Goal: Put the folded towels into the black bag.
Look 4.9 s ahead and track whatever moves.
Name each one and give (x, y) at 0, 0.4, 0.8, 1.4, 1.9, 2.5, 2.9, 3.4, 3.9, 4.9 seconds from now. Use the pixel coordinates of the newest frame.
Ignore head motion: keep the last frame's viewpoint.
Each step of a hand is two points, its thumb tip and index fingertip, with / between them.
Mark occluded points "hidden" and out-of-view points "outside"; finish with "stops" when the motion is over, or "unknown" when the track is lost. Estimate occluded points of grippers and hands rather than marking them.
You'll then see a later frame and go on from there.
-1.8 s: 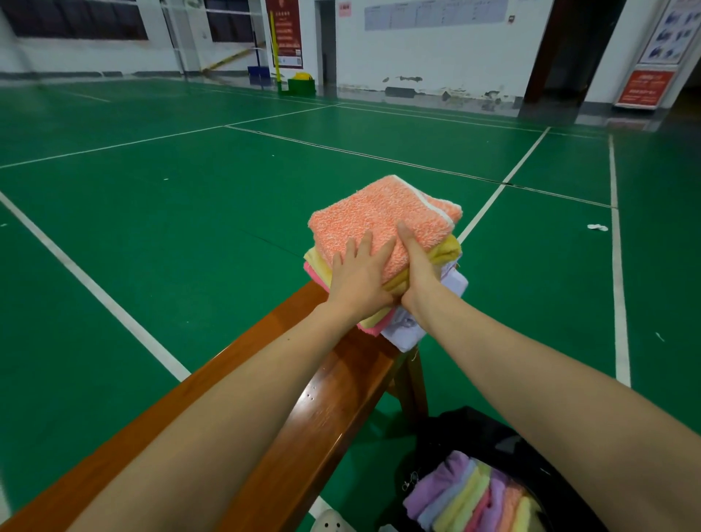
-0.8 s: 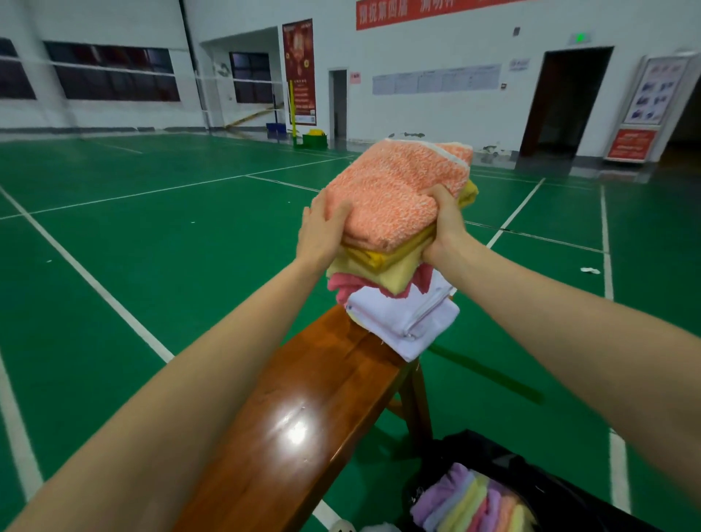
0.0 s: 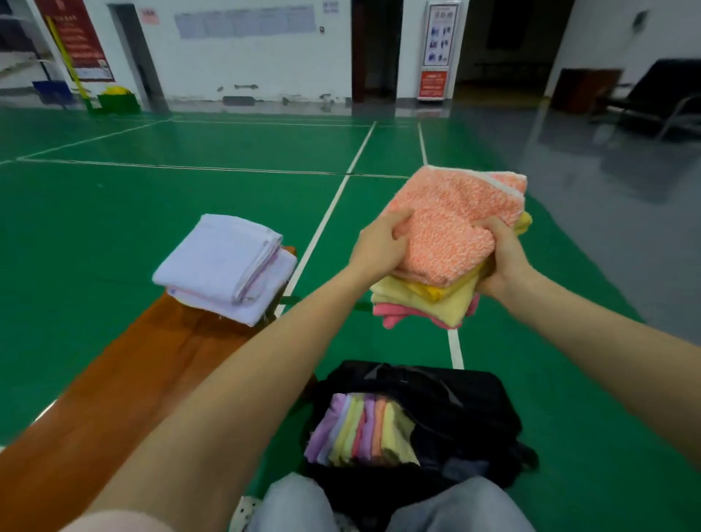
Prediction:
orange, yellow and pink folded towel stack: (449, 243) (489, 374) (462, 418) (441, 445) (443, 447) (430, 406) (432, 421) (423, 416) (421, 425) (416, 417)
black duffel bag: (416, 433) (416, 433) (416, 433) (416, 433) (416, 414) (413, 408) stops
left hand: (398, 240)/(408, 209) (457, 366)/(457, 355) (451, 407)/(447, 403) (417, 411)/(415, 423) (420, 373)/(427, 377) (417, 379)/(424, 384) (423, 396)/(417, 404) (437, 410)/(414, 401) (423, 429)/(402, 401) (426, 402)/(410, 390)
right hand: (466, 225)/(462, 225) (499, 367)/(501, 365) (465, 416)/(472, 407) (436, 441)/(454, 434) (443, 452)/(462, 443) (424, 394)/(449, 400) (426, 412)/(448, 416) (439, 401)/(417, 405) (439, 410)/(427, 422) (423, 386)/(417, 404)

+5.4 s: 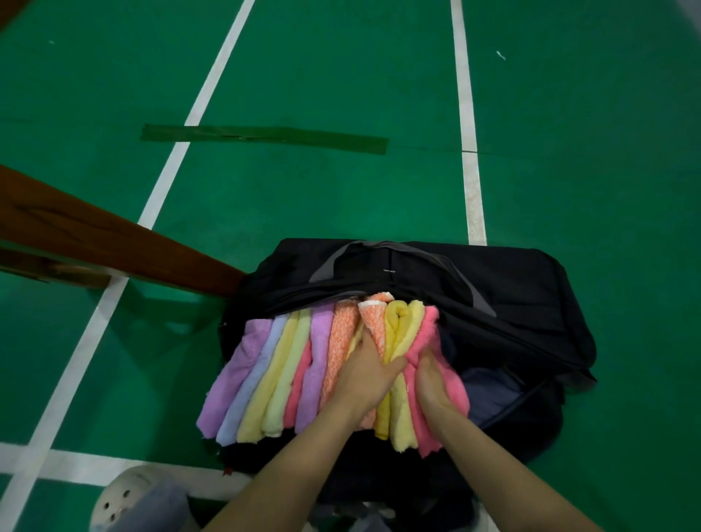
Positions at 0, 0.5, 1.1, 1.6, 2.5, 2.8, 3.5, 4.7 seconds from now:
left hand: (405, 354)/(374, 311) (404, 349)/(370, 306) (402, 363)/(365, 313) (264, 196)/(291, 196) unknown
right hand: (427, 334)/(417, 341) (413, 373)/(411, 377) (458, 320)/(430, 330) (413, 67)/(341, 121) unknown

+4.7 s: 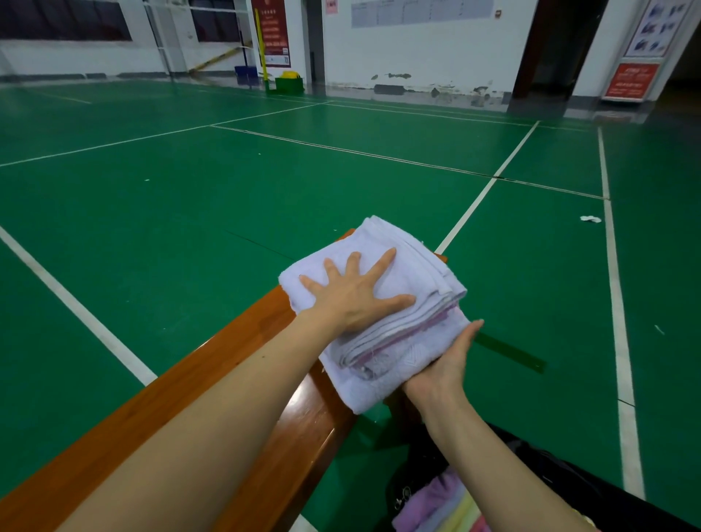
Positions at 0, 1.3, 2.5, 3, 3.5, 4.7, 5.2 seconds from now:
lavender and pink folded towel stack: (375, 313) (319, 317) (287, 312) (268, 298) (416, 354) hidden outside
left hand: (413, 296)/(391, 246) (315, 334)/(287, 279) (256, 303)/(262, 285) (229, 285)/(266, 284) (411, 327)/(396, 295) unknown
right hand: (480, 315)/(420, 294) (373, 232)/(333, 275) (312, 237)/(303, 258) unknown

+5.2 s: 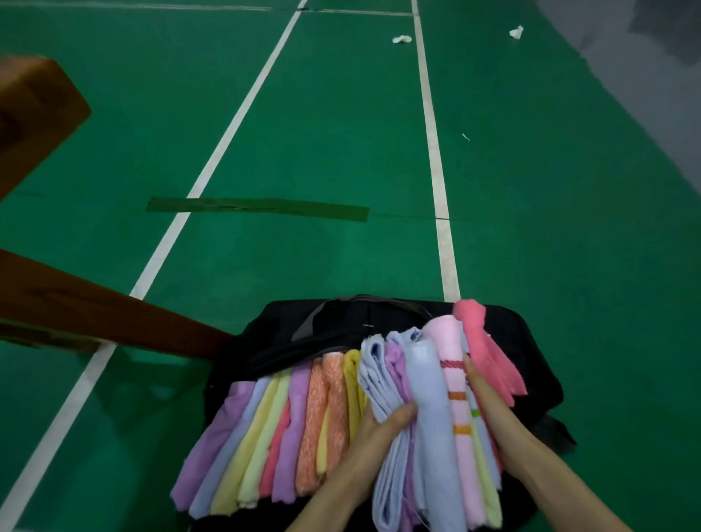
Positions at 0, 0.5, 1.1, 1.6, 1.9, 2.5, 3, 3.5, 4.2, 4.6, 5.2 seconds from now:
lavender and pink folded towel stack: (436, 422) (473, 437) (448, 427) (442, 428) (438, 431) (436, 439) (426, 439) (428, 436) (429, 434) stops
left hand: (425, 415)/(413, 384) (474, 434)/(448, 388) (422, 389)/(385, 356) (466, 445)/(489, 429) (483, 426)/(513, 406) (496, 492)/(480, 467) (487, 503)/(468, 486) (487, 505)/(469, 488) (481, 485)/(469, 470) (487, 466)/(475, 453) (478, 477)/(460, 465)

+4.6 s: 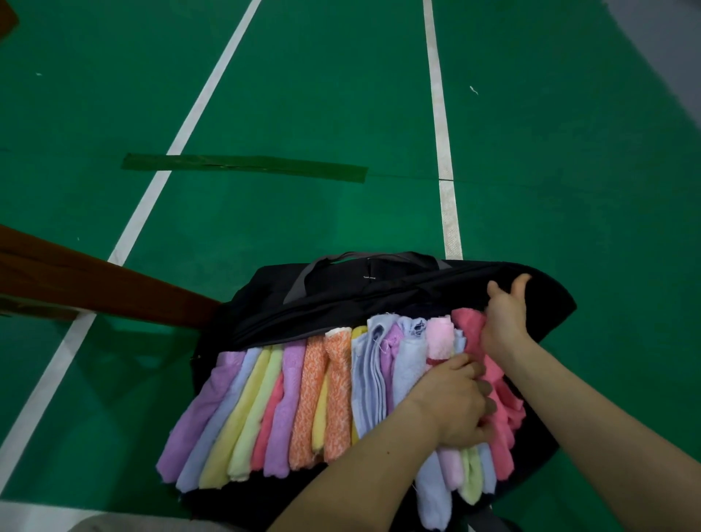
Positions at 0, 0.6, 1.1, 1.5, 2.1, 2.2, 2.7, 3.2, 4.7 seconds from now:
lavender and pink folded towel stack: (429, 404) (431, 403) (435, 421) (451, 467) (456, 465) (455, 466) (445, 447) (442, 442) (443, 441)
black duffel bag: (376, 386) (376, 389) (377, 398) (377, 407) stops
left hand: (492, 437)/(479, 424) (481, 448)/(462, 435) (484, 425)/(476, 420) (472, 421)/(468, 403) (451, 488)/(479, 414) (451, 487)/(484, 416) (454, 473)/(510, 428) (452, 469)/(498, 428) (449, 470)/(501, 428)
right hand: (488, 286)/(524, 272) (511, 307)/(514, 295) (529, 367)/(539, 350) (552, 401)/(573, 393) (564, 456)/(556, 438) (538, 438)/(525, 425) (537, 520)/(500, 443) outside/(457, 517) (538, 518)/(541, 468)

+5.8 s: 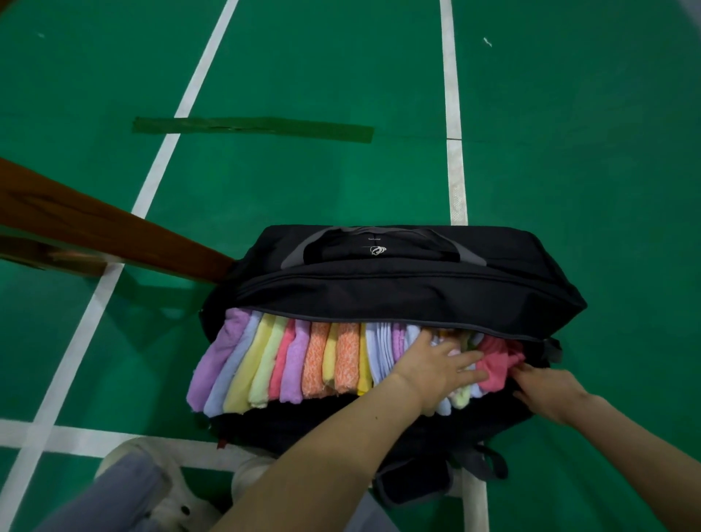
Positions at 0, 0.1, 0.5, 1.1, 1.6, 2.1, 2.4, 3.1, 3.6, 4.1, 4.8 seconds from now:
lavender and pink folded towel stack: (438, 364) (438, 365) (439, 366) (441, 368) (435, 372) (425, 354) stops
black duffel bag: (387, 344) (386, 344) (386, 348) (385, 353) (382, 360) (380, 355) (374, 354) (378, 352) (373, 350) (372, 348) (373, 337)
left hand: (441, 396)/(492, 363) (442, 396)/(494, 364) (436, 396)/(490, 359) (419, 408)/(480, 366) (411, 391)/(458, 367) (287, 421)/(308, 412) (281, 416)/(313, 394) (237, 412)/(238, 404) (205, 388)/(205, 378) (192, 387)/(205, 360) (187, 355)/(186, 354)
right hand: (505, 390)/(492, 362) (503, 398)/(494, 373) (545, 420)/(555, 425) (478, 446)/(481, 435) (436, 479)/(442, 438) (339, 462)/(353, 447) (355, 419)/(377, 418) (357, 422)/(384, 421) (359, 418)/(388, 421) (369, 421)/(396, 419) (605, 355)/(587, 349)

